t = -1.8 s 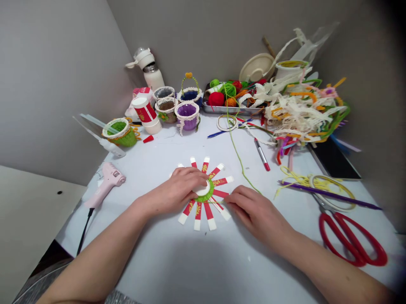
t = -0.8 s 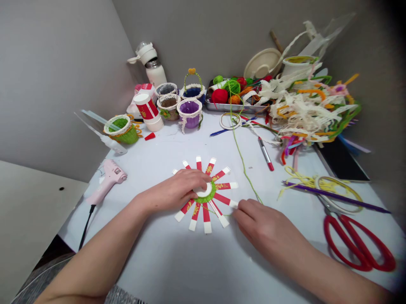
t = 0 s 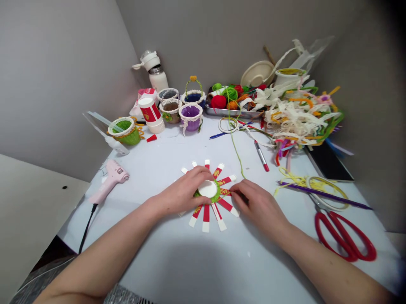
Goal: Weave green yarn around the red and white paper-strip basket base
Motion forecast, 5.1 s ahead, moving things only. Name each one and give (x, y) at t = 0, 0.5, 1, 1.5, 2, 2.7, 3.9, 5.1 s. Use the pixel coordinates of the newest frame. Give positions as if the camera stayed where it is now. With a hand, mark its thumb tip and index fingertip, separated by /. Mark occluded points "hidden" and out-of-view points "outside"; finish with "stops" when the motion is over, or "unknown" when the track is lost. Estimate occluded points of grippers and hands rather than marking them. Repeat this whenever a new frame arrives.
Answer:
green yarn strand: (239, 159) (241, 166) (242, 171) (239, 160) (240, 158) (242, 170) (239, 159) (242, 169)
left hand: (212, 202)/(216, 184) (202, 188)/(209, 186) (197, 191)/(208, 192) (201, 194)/(208, 199) (209, 199)/(211, 187) (199, 191)/(207, 192) (211, 202)/(212, 198) (194, 189)/(205, 191)
right hand: (234, 192)/(231, 195) (234, 204)/(227, 209) (236, 228)/(238, 241) (237, 193)/(234, 200) (235, 193)/(234, 199) (234, 216)/(234, 227) (235, 189)/(231, 194) (244, 217)/(239, 227)

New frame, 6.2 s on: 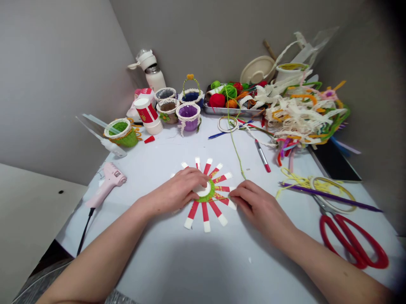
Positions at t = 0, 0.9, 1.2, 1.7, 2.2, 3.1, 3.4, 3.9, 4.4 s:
green yarn strand: (239, 160) (242, 172) (242, 169) (239, 161) (239, 160) (242, 172) (241, 170) (239, 160) (239, 159)
left hand: (202, 193)/(208, 192) (194, 192)/(206, 198) (194, 192)/(206, 197) (197, 194)/(204, 202) (208, 200)/(208, 190) (197, 192)/(209, 193) (196, 191)/(207, 195) (202, 205)/(209, 202) (202, 195)/(210, 193)
right hand: (235, 195)/(230, 200) (244, 229)/(242, 243) (242, 211)/(238, 221) (237, 190)/(236, 197) (237, 191)/(234, 196) (240, 230)/(239, 243) (243, 211)/(239, 220) (232, 191)/(232, 197) (234, 195)/(227, 199)

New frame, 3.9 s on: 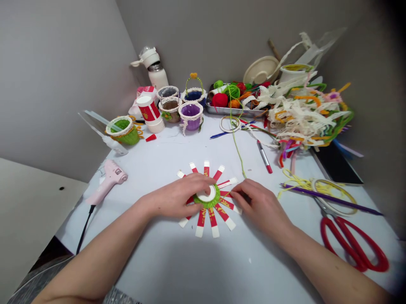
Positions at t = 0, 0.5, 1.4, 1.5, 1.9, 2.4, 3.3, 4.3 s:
green yarn strand: (241, 160) (241, 160) (246, 172) (245, 170) (242, 160) (242, 160) (246, 169) (245, 164)
left hand: (203, 204)/(210, 201) (203, 195)/(211, 192) (200, 194)/(208, 194) (199, 194)/(209, 194) (204, 205)/(214, 202) (201, 194)/(211, 195) (199, 193)/(207, 199) (199, 192)/(209, 195)
right hand: (233, 192)/(233, 197) (235, 196)/(228, 199) (247, 221)/(241, 232) (245, 212)/(240, 222) (235, 193)/(231, 199) (236, 197)/(227, 200) (243, 209)/(239, 217) (238, 200)/(229, 202)

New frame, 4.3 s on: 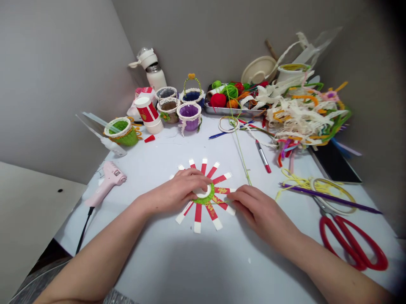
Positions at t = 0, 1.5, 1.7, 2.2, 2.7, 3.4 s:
red and white paper-strip basket base: (203, 193) (206, 197) (204, 195) (200, 193) (199, 195) (203, 202)
green yarn strand: (244, 164) (244, 158) (244, 159) (247, 170) (251, 169) (247, 149)
left hand: (198, 192)/(208, 196) (210, 207)/(212, 196) (205, 201)/(210, 194) (192, 192)/(202, 197) (190, 195)/(202, 202) (210, 211)/(210, 206)
right hand: (236, 200)/(228, 202) (235, 191)/(232, 197) (234, 193)/(230, 198) (237, 220)/(236, 231) (244, 210)/(237, 217) (239, 177)/(235, 180)

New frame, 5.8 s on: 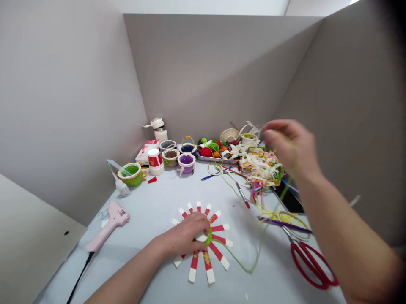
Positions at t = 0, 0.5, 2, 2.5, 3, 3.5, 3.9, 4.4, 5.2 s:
green yarn strand: (263, 232) (243, 217) hidden (219, 176) (220, 178) (222, 179) (223, 182) (225, 190) (220, 188)
right hand: (253, 139)/(252, 135) (211, 146)/(212, 145) unknown

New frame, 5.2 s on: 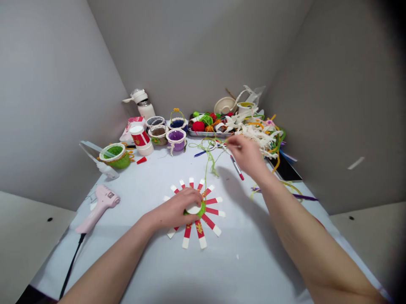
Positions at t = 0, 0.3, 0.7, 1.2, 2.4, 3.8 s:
red and white paper-strip basket base: (194, 209) (194, 209) (193, 207) (186, 205) stops
green yarn strand: (213, 163) (209, 164) (209, 164) (211, 174) (217, 158) (220, 164)
left hand: (198, 215)/(200, 211) (198, 217)/(200, 211) (197, 216)/(199, 205) (176, 207)/(193, 208) (179, 208)/(192, 207) (177, 207)/(189, 210)
right hand: (229, 146)/(222, 143) (211, 196)/(203, 200) (207, 197)/(208, 204) (210, 204)/(206, 209) (196, 205)/(196, 211) (217, 224)/(219, 236)

